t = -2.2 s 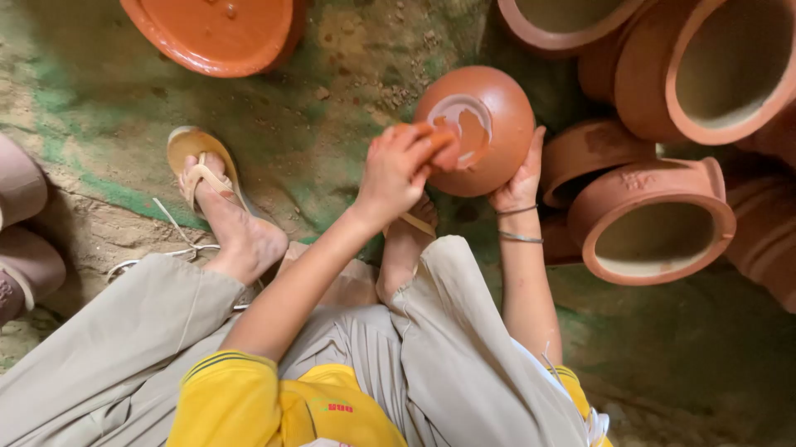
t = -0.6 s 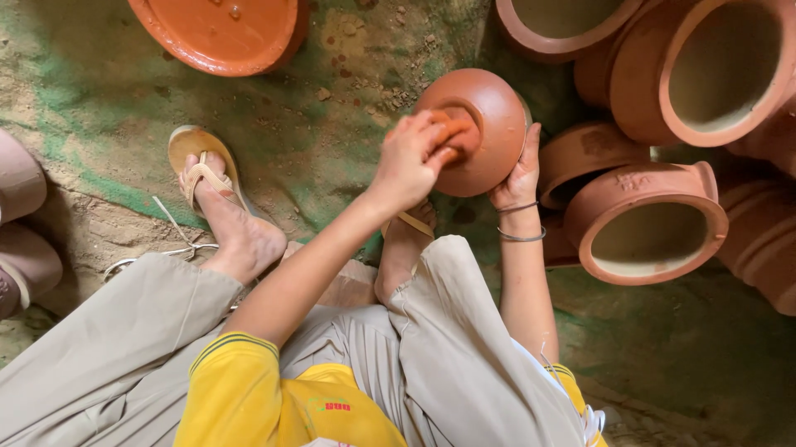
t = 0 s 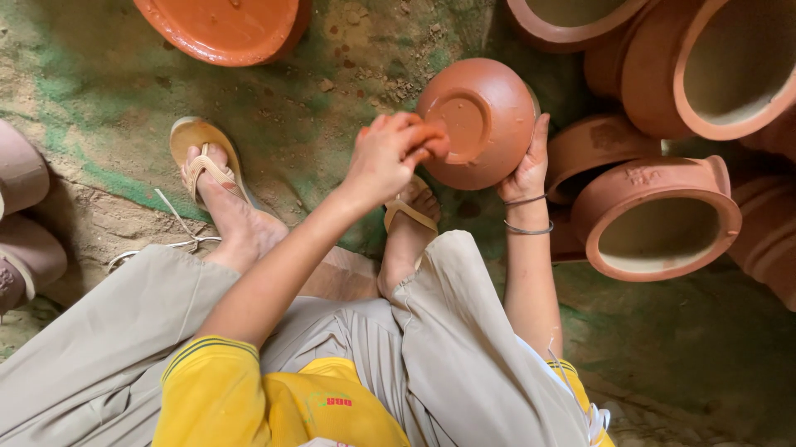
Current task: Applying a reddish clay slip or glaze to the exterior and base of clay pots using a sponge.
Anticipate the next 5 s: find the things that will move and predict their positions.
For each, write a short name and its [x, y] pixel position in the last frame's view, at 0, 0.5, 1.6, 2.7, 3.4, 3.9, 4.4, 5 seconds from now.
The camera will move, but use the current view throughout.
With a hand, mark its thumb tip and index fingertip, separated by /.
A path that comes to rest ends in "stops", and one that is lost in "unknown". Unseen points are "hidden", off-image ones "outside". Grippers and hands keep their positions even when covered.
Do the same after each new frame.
slip-soaked sponge: [434, 140] [461, 126] [456, 128] [427, 95] [442, 165] [416, 49] [446, 83] [490, 175]
clay pot with footed base: [479, 123] [480, 125] [471, 109] [439, 136] [435, 121] [441, 152] [454, 132] [442, 109]
left hand: [431, 155]/[445, 135] [452, 140]/[463, 120] [450, 145]/[458, 115] [427, 115]/[440, 81] [427, 177]/[443, 156] [409, 60]/[419, 61] [430, 117]/[456, 83] [469, 193]/[486, 179]
right hand: [550, 117]/[505, 103] [548, 116]/[506, 101] [533, 93]/[490, 77] [510, 154]/[438, 165] [534, 132]/[435, 142] [626, 190]/[502, 224] [564, 147]/[460, 155] [594, 118]/[454, 133]

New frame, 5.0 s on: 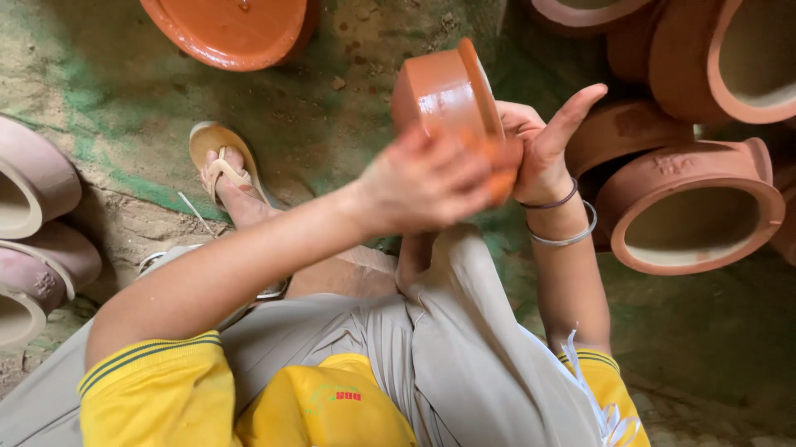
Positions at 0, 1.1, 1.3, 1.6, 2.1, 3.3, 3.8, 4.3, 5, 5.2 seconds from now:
slip-soaked sponge: [499, 168] [416, 54] [440, 39] [474, 182] [439, 55] [353, 83] [202, 64] [12, 126] outside outside
clay pot with footed base: [448, 106] [450, 139] [444, 140] [460, 109] [450, 121] [417, 91] [406, 116] outside outside outside
left hand: [478, 187]/[494, 172] [425, 53]/[432, 51] [445, 58]/[449, 41] [471, 188]/[482, 179] [452, 95]/[458, 60] [360, 109]/[351, 69] [259, 33]/[255, 57] unknown
right hand: [605, 101]/[462, 129] [616, 172]/[538, 181] [614, 106]/[487, 164] [592, 60]/[476, 98] [592, 121]/[491, 155] [435, 133]/[451, 100] [501, 82]/[496, 90] outside [182, 58]/[167, 96] [192, 56]/[210, 106]

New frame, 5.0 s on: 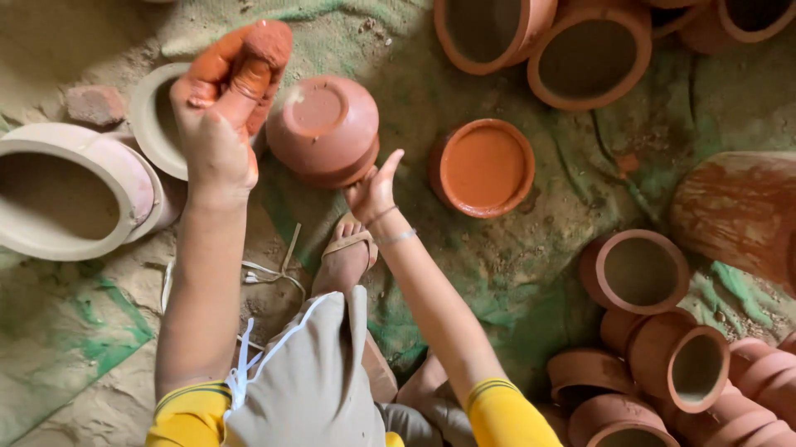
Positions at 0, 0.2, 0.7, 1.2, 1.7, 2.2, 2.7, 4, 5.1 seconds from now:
slip-soaked sponge: [264, 60] [250, 92] [276, 162] [356, 163] [540, 267] [472, 129] [490, 139] hidden [542, 195]
clay pot with footed base: [323, 130] [411, 123] stops
clay pot with embossed mark: [168, 120] [168, 120] [168, 120] [346, 115] [518, 236] [551, 271] [526, 248] [572, 250] [554, 251]
left hand: [256, 62]/[254, 33] [234, 87]/[243, 64] [277, 172]/[277, 160] [347, 177]/[348, 156] [528, 273]/[518, 262] [470, 130]/[470, 121] [487, 144]/[489, 134] unknown
right hand: [406, 152]/[349, 147] [425, 162]/[378, 176] [578, 254]/[552, 243] [618, 274]/[593, 255] [593, 296]/[506, 261] [654, 319]/[567, 269] [585, 261]/[530, 245] [648, 295]/[574, 273] [642, 292]/[566, 247]

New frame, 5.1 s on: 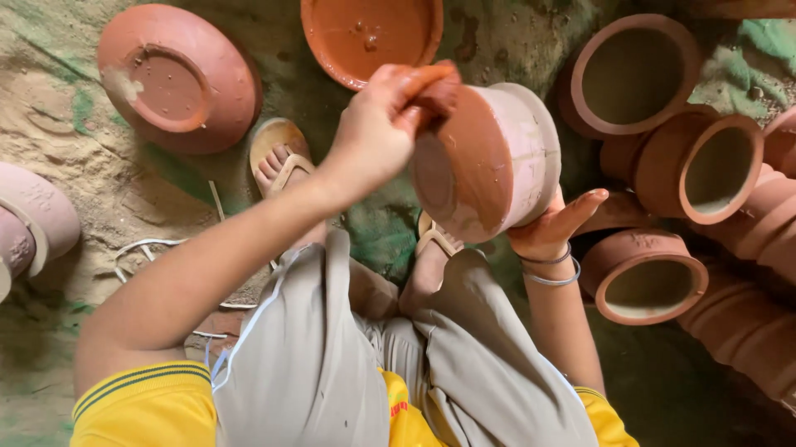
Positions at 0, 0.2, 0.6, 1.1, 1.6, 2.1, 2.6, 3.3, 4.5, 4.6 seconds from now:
slip-soaked sponge: [438, 93] [517, 179] [417, 91] [421, 87] [410, 85] [487, 172] [434, 65] [481, 135] [465, 94] [488, 146]
clay pot with embossed mark: [488, 161] [492, 132] [502, 156] [498, 149] [493, 151] [489, 137] [483, 131] [503, 131] [502, 142] [506, 146]
left hand: [423, 115]/[451, 72] [468, 183]/[515, 163] [408, 111]/[434, 74] [412, 101]/[442, 65] [389, 109]/[432, 62] [451, 172]/[484, 157] [407, 104]/[434, 59] [452, 148]/[487, 131] [450, 129]/[469, 103] [460, 176]/[494, 145]
right hand: [613, 190]/[519, 138] [613, 184]/[520, 149] [670, 222]/[542, 140] [626, 196]/[542, 128] [636, 230]/[534, 144] [603, 153]/[506, 135] [632, 170]/[512, 161] [633, 145]/[521, 115] [545, 183]/[575, 152] [610, 174]/[545, 123]

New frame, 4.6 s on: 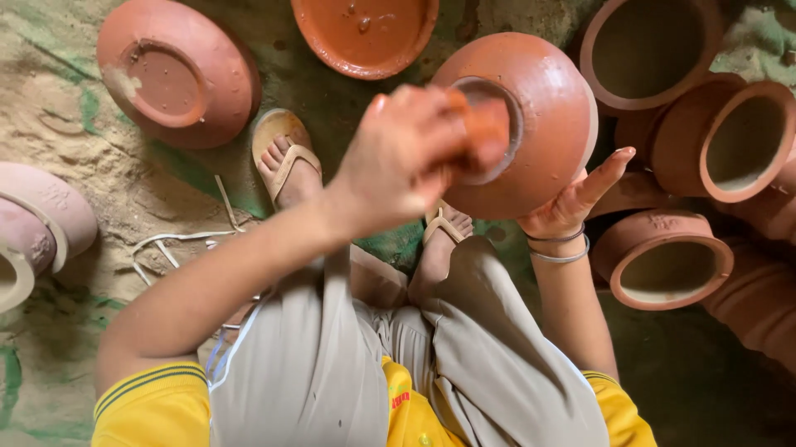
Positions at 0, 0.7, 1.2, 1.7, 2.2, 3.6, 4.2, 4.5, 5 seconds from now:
slip-soaked sponge: [485, 130] [510, 151] [461, 124] [487, 125] [462, 131] [456, 90] [413, 71] [369, 17] [357, 10]
clay pot with embossed mark: [512, 127] [525, 126] [524, 130] [524, 127] [533, 125] [494, 130] [438, 160] [465, 131] [475, 137]
left hand: [457, 165]/[490, 130] [459, 178]/[511, 153] [435, 163]/[476, 132] [454, 168]/[492, 130] [431, 164]/[457, 129] [455, 124]/[469, 88] [416, 81]/[424, 74] [374, 21]/[374, 9] [374, 3]/[371, 17]
right hand: [626, 152]/[555, 99] [572, 178]/[640, 158] [543, 157]/[606, 154] [545, 171]/[624, 168] [553, 165]/[646, 166] [563, 194]/[621, 166] [579, 211]/[474, 200] [611, 168]/[500, 192] [583, 158]/[495, 178]

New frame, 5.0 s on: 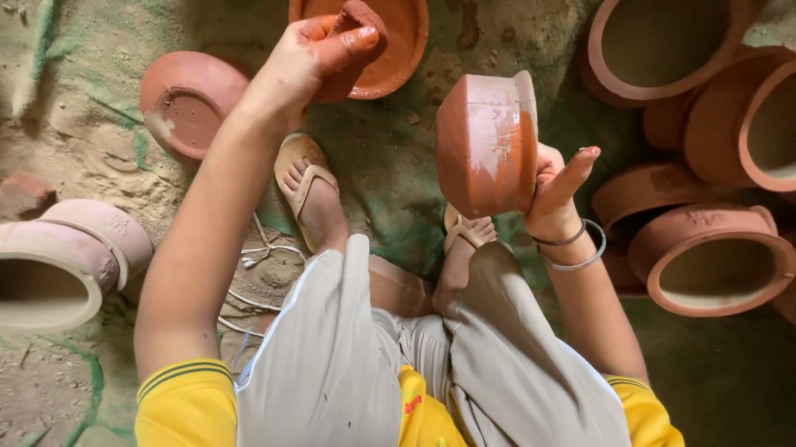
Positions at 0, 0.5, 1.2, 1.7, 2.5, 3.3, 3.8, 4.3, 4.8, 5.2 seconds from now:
slip-soaked sponge: [353, 43] [485, 172] [488, 189] [451, 131] [401, 99] [456, 126] [453, 116] [472, 192] [427, 87] [481, 198]
clay pot with embossed mark: [486, 144] [477, 146] [469, 157] [461, 160] [452, 181] [462, 159] [463, 161] [462, 144] [472, 183] [464, 139]
left hand: [367, 35]/[368, 46] [467, 190]/[491, 170] [472, 195]/[480, 181] [433, 163]/[463, 130] [406, 91]/[418, 90] [452, 158]/[464, 131] [458, 148]/[462, 123] [459, 200]/[469, 184] [431, 64]/[443, 70] [467, 205]/[476, 198]
right hand: [602, 154]/[514, 183] [571, 173]/[469, 170] [584, 153]/[474, 163] [573, 185]/[479, 194] [637, 222]/[504, 227] [575, 145]/[465, 172] [578, 162]/[457, 163] [589, 155]/[479, 170] [679, 210]/[540, 230] [594, 128]/[487, 167]

